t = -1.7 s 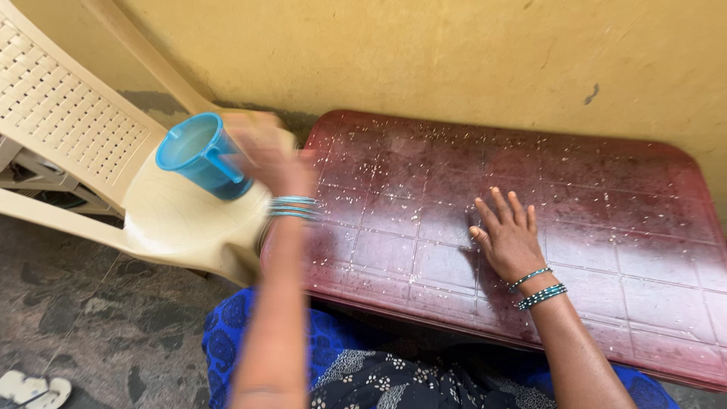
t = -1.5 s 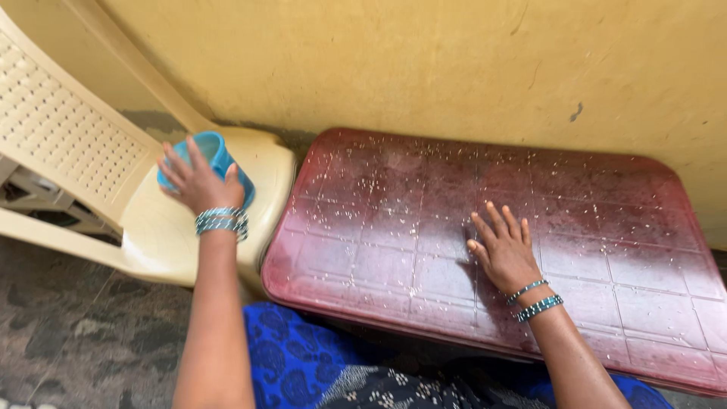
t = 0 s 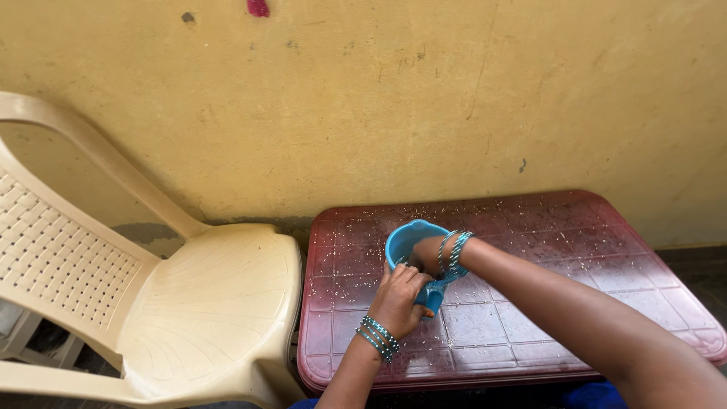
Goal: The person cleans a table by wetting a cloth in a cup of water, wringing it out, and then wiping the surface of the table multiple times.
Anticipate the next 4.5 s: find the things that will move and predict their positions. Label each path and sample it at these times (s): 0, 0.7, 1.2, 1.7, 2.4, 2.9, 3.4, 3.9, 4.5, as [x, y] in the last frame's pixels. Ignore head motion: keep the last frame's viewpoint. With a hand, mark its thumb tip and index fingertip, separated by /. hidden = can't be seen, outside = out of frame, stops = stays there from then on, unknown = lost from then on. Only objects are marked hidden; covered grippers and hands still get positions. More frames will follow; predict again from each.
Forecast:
blue plastic mug: [418, 261] [442, 272] [442, 272] [442, 272] [442, 272] [433, 263] [407, 260] [221, 259] [206, 275]
dark maroon cloth: hidden [435, 239] [437, 211] [425, 238] [451, 215] [525, 235] [509, 250] [501, 258] [513, 252]
left hand: [428, 314]/[430, 280] [384, 240]/[381, 222] [403, 210]/[420, 215] [406, 216]/[431, 215] [419, 211]/[435, 208] [400, 237]/[380, 224] [371, 243]/[366, 249] [193, 261]/[186, 265] [305, 250]/[289, 242]
right hand: [424, 276]/[416, 273] [448, 232]/[436, 217] [464, 195]/[458, 184] [437, 236]/[428, 218] [466, 195]/[456, 186] [534, 179]/[535, 175] [533, 261]/[529, 246] [526, 262]/[508, 239] [544, 230]/[543, 230]

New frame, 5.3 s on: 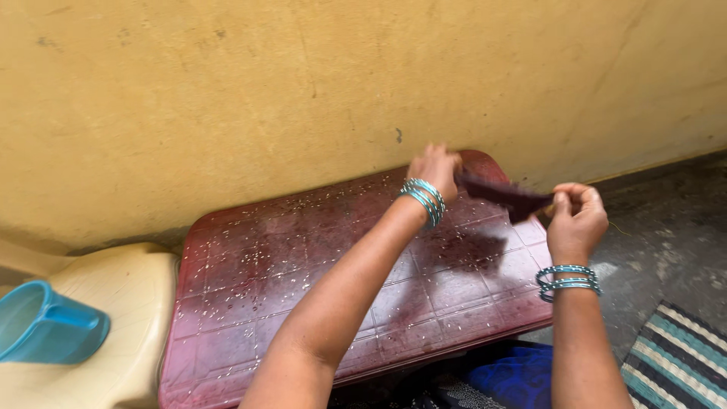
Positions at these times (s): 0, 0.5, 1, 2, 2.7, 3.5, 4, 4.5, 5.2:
dark maroon cloth: [504, 197] [481, 233] [353, 270] [484, 239] [330, 279] [452, 212] [331, 215] [264, 238] [256, 223]
left hand: [451, 186]/[455, 174] [461, 242]/[473, 225] [337, 239]/[339, 238] [285, 309]/[278, 276] [288, 308]/[283, 274] [260, 300]/[249, 273] [255, 299]/[247, 272] [254, 278]/[227, 242] [204, 263]/[190, 249]
right hand: [561, 190]/[562, 188] [504, 270]/[504, 238] [386, 279]/[380, 271] [505, 271]/[518, 250] [312, 253]/[318, 250] [447, 182]/[465, 186] [307, 217]/[312, 212] [248, 223]/[241, 216] [266, 201]/[271, 196]

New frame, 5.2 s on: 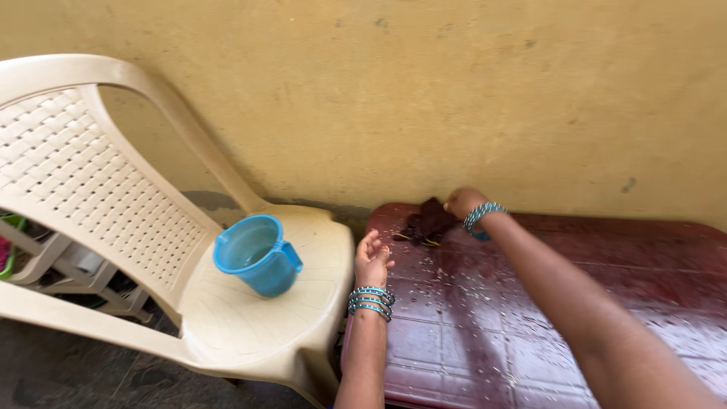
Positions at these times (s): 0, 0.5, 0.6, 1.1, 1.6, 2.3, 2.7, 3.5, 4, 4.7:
dark maroon cloth: [427, 223] [377, 246] [376, 266] [432, 315] [432, 337] [561, 307] [446, 288] [546, 293] [610, 314] [482, 291]
left hand: [388, 247]/[376, 228] [366, 255]/[358, 243] [364, 256]/[357, 243] [408, 308]/[422, 284] [391, 329]/[395, 313] [526, 318]/[533, 305] [412, 309]/[387, 285] [523, 361]/[523, 331] [510, 345]/[513, 320] [418, 275]/[414, 257]
right hand: [447, 206]/[449, 202] [383, 255]/[382, 237] [374, 282]/[368, 264] [450, 375]/[426, 353] [475, 406]/[456, 396] [625, 294]/[603, 294] [444, 226]/[436, 211] [559, 276]/[564, 268] [637, 360]/[651, 321] [486, 274]/[484, 264]

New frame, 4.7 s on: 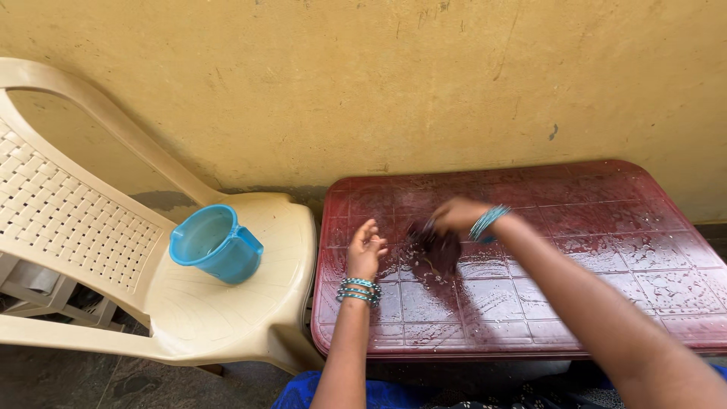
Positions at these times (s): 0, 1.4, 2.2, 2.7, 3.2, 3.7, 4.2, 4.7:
dark maroon cloth: [436, 243] [577, 250] [451, 226] [455, 195] [624, 246] [535, 282] [408, 257] [391, 244]
left hand: [378, 238]/[373, 222] [392, 247]/[390, 240] [408, 255]/[403, 243] [429, 270]/[413, 239] [389, 244]/[385, 218] [217, 244]/[212, 252] [225, 233]/[228, 251] [197, 246]/[201, 264]
right hand: [438, 227]/[436, 218] [591, 259]/[579, 242] [438, 204]/[434, 187] [436, 224]/[436, 204] [620, 230]/[646, 223] [536, 315]/[550, 295] [414, 229]/[419, 235] [377, 223]/[391, 211]

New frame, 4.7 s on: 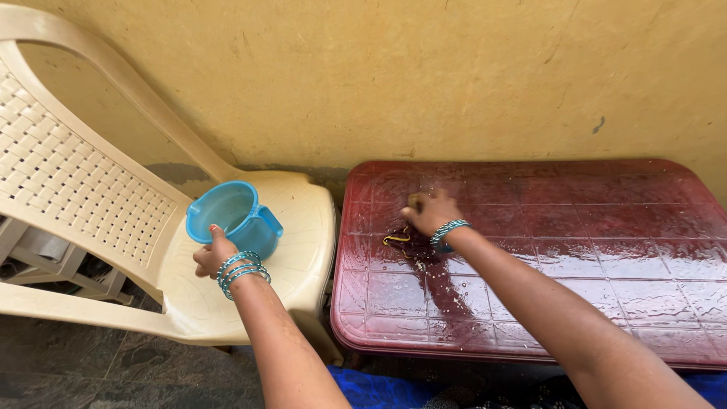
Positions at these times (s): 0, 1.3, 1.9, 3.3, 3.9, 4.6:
blue plastic mug: [234, 220] [476, 209] [518, 223] stops
dark maroon cloth: [416, 236] [602, 271] [642, 249] [491, 193] [486, 196] [497, 219]
left hand: [214, 225]/[218, 245] [454, 211]/[443, 212] [621, 247]/[608, 212] [508, 161]/[490, 140] [493, 229]/[497, 223] [490, 192]/[496, 203]
right hand: [403, 214]/[417, 202] [619, 278]/[629, 248] [657, 260]/[660, 237] [600, 226]/[582, 212] [567, 250]/[558, 228] [585, 237]/[577, 220]

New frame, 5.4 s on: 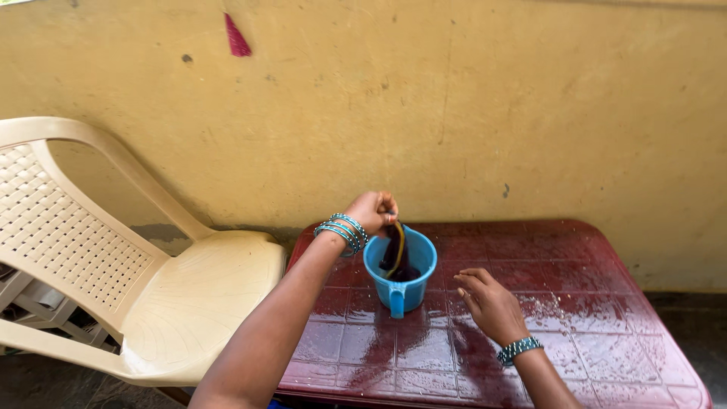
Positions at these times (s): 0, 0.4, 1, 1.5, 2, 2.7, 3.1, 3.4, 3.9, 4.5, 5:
dark maroon cloth: [396, 252] [406, 238] [398, 263] [395, 224] [417, 232] [402, 258] [403, 246] [403, 234] [395, 242] [395, 256] [402, 248]
left hand: [394, 222]/[394, 219] [396, 185]/[395, 182] [389, 270]/[381, 232] [405, 272]/[390, 225] [396, 264]/[397, 249] [393, 259]/[391, 225] [387, 250]/[395, 254] [404, 251]/[410, 268] [400, 244]/[407, 245] [397, 269]/[395, 238] [389, 252]/[392, 241]
right hand: [459, 291]/[457, 279] [417, 268]/[428, 233] [403, 249]/[408, 236] [402, 211]/[404, 199] [422, 218]/[421, 204] [386, 266]/[396, 231] [399, 241]/[408, 231] [401, 230]/[411, 224] [405, 257]/[400, 239] [398, 247]/[391, 236] [402, 263]/[400, 242]

